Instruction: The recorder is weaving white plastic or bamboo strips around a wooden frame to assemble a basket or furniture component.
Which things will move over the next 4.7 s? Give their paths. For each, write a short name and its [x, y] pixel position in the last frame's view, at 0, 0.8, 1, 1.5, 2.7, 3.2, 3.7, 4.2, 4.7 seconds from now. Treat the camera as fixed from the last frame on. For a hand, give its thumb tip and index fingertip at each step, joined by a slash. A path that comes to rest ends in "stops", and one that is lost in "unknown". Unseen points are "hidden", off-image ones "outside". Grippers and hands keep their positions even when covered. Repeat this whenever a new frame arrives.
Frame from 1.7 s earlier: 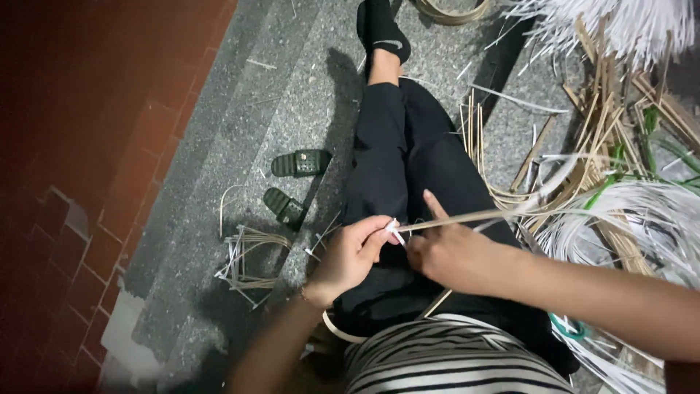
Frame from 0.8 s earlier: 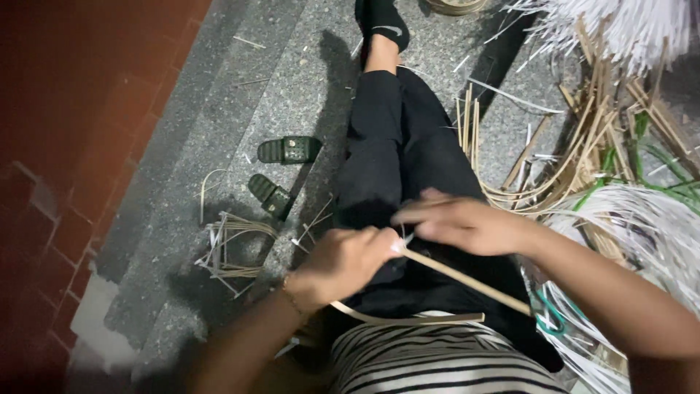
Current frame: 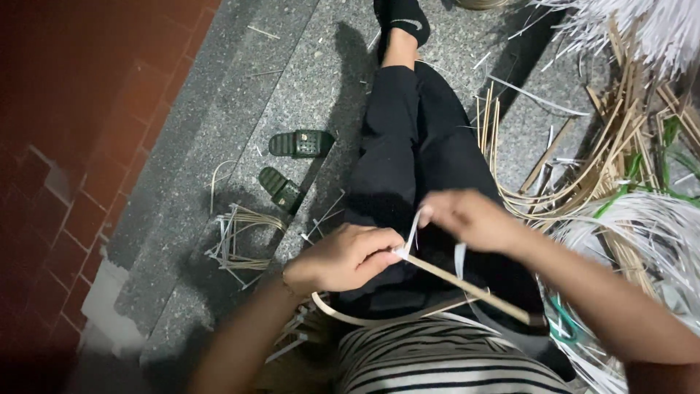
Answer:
U-shaped bamboo frame with crossbar: [427, 266] [422, 249] [427, 237] [432, 239] [419, 272] [426, 229] [419, 251] [428, 253] [422, 248]
white plastic wrapping strip: [415, 228] [406, 211] [447, 193] [435, 166] [475, 205] [405, 258] [411, 235] [425, 214] [416, 234]
left hand: [400, 260]/[397, 257] [391, 255]/[390, 252] [394, 234]/[408, 226] [402, 233]/[401, 232] [394, 256]/[395, 256] [395, 220]/[394, 220] [398, 244]/[388, 240] [407, 248]/[398, 242] [395, 240]/[391, 240]
right hand: [425, 219]/[424, 228] [412, 197]/[407, 190] [436, 200]/[414, 189] [558, 185]/[536, 156] [606, 182]/[590, 171] [418, 286]/[424, 286] [422, 250]/[413, 243] [438, 207]/[458, 221] [423, 245]/[424, 244]

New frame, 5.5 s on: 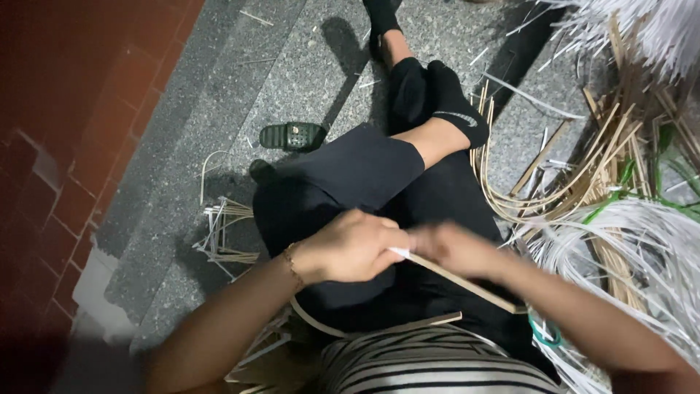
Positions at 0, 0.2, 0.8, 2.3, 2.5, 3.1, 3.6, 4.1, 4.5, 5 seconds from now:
U-shaped bamboo frame with crossbar: [427, 264] [412, 242] [422, 258] [424, 276] [416, 237] [425, 234] [423, 232] [425, 250] [426, 277] [418, 256]
white plastic wrapping strip: [405, 252] [419, 234] [450, 207] [414, 229] [409, 271] [455, 259] [401, 264] [409, 272] [421, 264] [403, 275]
left hand: [398, 255]/[398, 253] [389, 236]/[378, 235] [402, 260]/[388, 254] [401, 275]/[392, 268] [392, 241]/[387, 238] [389, 235]/[406, 225] [387, 234]/[402, 223] [389, 250]/[410, 237] [404, 280]/[406, 262] [398, 257]/[391, 257]
right hand: [415, 255]/[406, 251] [436, 247]/[428, 242] [503, 179]/[505, 179] [425, 229]/[419, 234] [435, 297]/[424, 292] [543, 247]/[534, 235] [425, 286]/[421, 274] [419, 265]/[408, 283] [411, 245]/[408, 266] [414, 293]/[416, 292]

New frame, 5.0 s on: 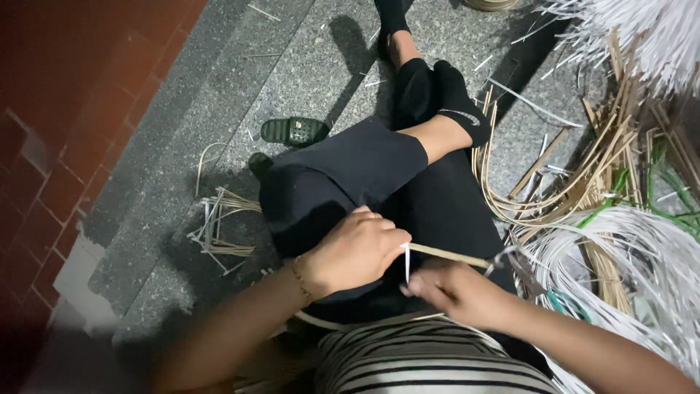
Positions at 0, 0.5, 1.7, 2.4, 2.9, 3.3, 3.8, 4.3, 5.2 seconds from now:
U-shaped bamboo frame with crossbar: [424, 250] [424, 258] [415, 250] [418, 271] [428, 288] [422, 251] [424, 260] [424, 273] [423, 279]
white plastic wrapping strip: [407, 268] [408, 278] [407, 278] [420, 231] [420, 275] [417, 274] [413, 284] [413, 271] [418, 264]
left hand: [404, 250]/[396, 250] [402, 256]/[393, 254] [399, 252]/[385, 251] [403, 269]/[388, 264] [413, 294]/[404, 281] [405, 252]/[393, 254] [408, 260]/[398, 259] [413, 271]/[406, 269] [412, 280]/[406, 276]
right hand: [418, 287]/[419, 286] [422, 301]/[412, 300] [437, 300]/[419, 294] [433, 234]/[430, 239] [424, 267]/[418, 274] [436, 293]/[432, 294] [427, 311]/[414, 305] [421, 283]/[417, 288] [428, 272]/[422, 275]

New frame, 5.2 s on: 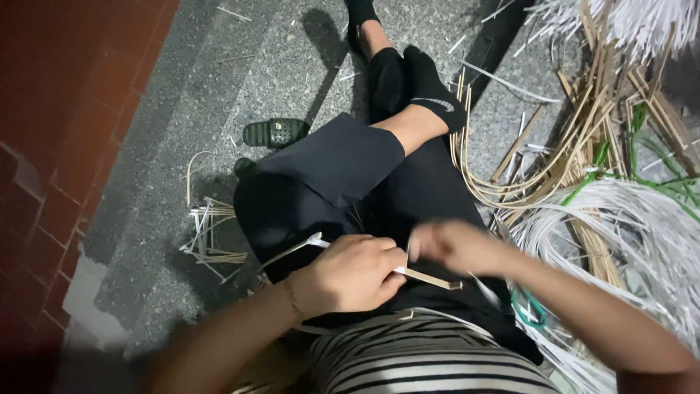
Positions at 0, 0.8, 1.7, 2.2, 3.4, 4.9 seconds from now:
U-shaped bamboo frame with crossbar: [410, 273] [407, 270] [396, 259] [349, 248] stops
left hand: [399, 275]/[394, 271] [398, 275]/[383, 272] [397, 263]/[385, 261] [395, 260]/[383, 259] [399, 265]/[387, 263] [405, 266]/[402, 262]
right hand: [418, 264]/[412, 268] [419, 254]/[425, 260] [436, 247]/[432, 254] [422, 275]/[419, 279] [430, 254]/[423, 261] [418, 258]/[416, 264]

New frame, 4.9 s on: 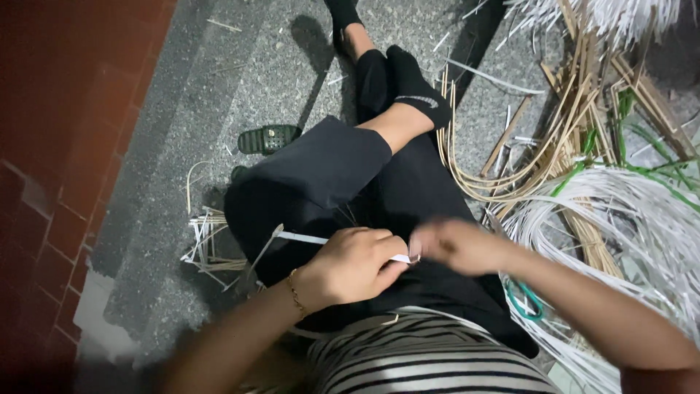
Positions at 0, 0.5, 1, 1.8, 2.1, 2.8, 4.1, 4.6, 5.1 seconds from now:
U-shaped bamboo frame with crossbar: [341, 245] [315, 195] [310, 192] [332, 271] [339, 276] [321, 256] [320, 254] [319, 252] [317, 261]
white plastic wrapping strip: [409, 258] [385, 138] [373, 121] [380, 176] [395, 203] [365, 168] [412, 159] [418, 283] [383, 235]
left hand: [402, 263]/[399, 259] [376, 178]/[379, 172] [368, 197]/[377, 194] [373, 258]/[381, 262] [380, 230]/[385, 230] [386, 233]/[386, 226] [387, 234]/[396, 227] [400, 233]/[389, 221] [388, 233]/[376, 231]
right hand: [416, 255]/[414, 261] [402, 299]/[404, 280] [382, 238]/[376, 199] [383, 243]/[376, 217] [390, 237]/[380, 237] [370, 189]/[385, 193] [400, 184]/[397, 202] [422, 275]/[406, 256] [418, 265]/[395, 226]

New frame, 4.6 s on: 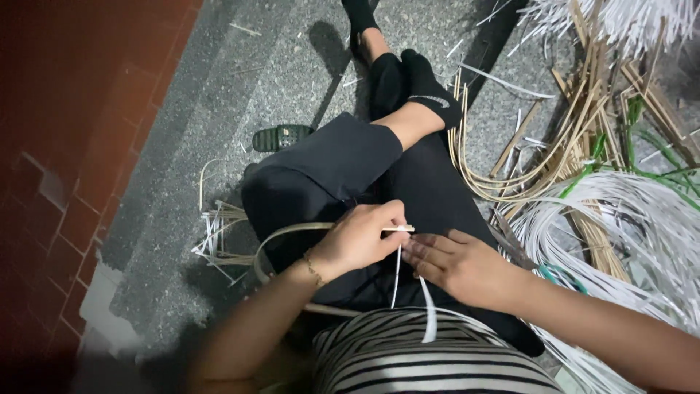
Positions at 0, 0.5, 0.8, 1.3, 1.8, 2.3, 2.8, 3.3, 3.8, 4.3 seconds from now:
U-shaped bamboo frame with crossbar: [328, 254] [326, 263] stops
white plastic wrapping strip: [424, 289] [391, 240] [389, 211] [418, 285] [381, 185] [421, 246] [414, 191] [398, 202] [402, 207] [411, 227]
left hand: [407, 238]/[397, 227] [396, 237]/[385, 235] [403, 244]/[396, 235] [393, 236]/[389, 230] [394, 235]/[390, 231] [406, 262]/[402, 258] [395, 251]/[392, 248] [389, 230]/[383, 226] [381, 225]/[379, 222] [379, 225]/[382, 222]
right hand: [428, 282]/[413, 262] [424, 272]/[403, 231] [399, 224]/[396, 247] [416, 271]/[410, 263] [400, 198]/[395, 211] [389, 229]/[395, 234] [425, 193]/[425, 196] [401, 214]/[396, 211] [396, 237]/[391, 228] [409, 234]/[401, 221]

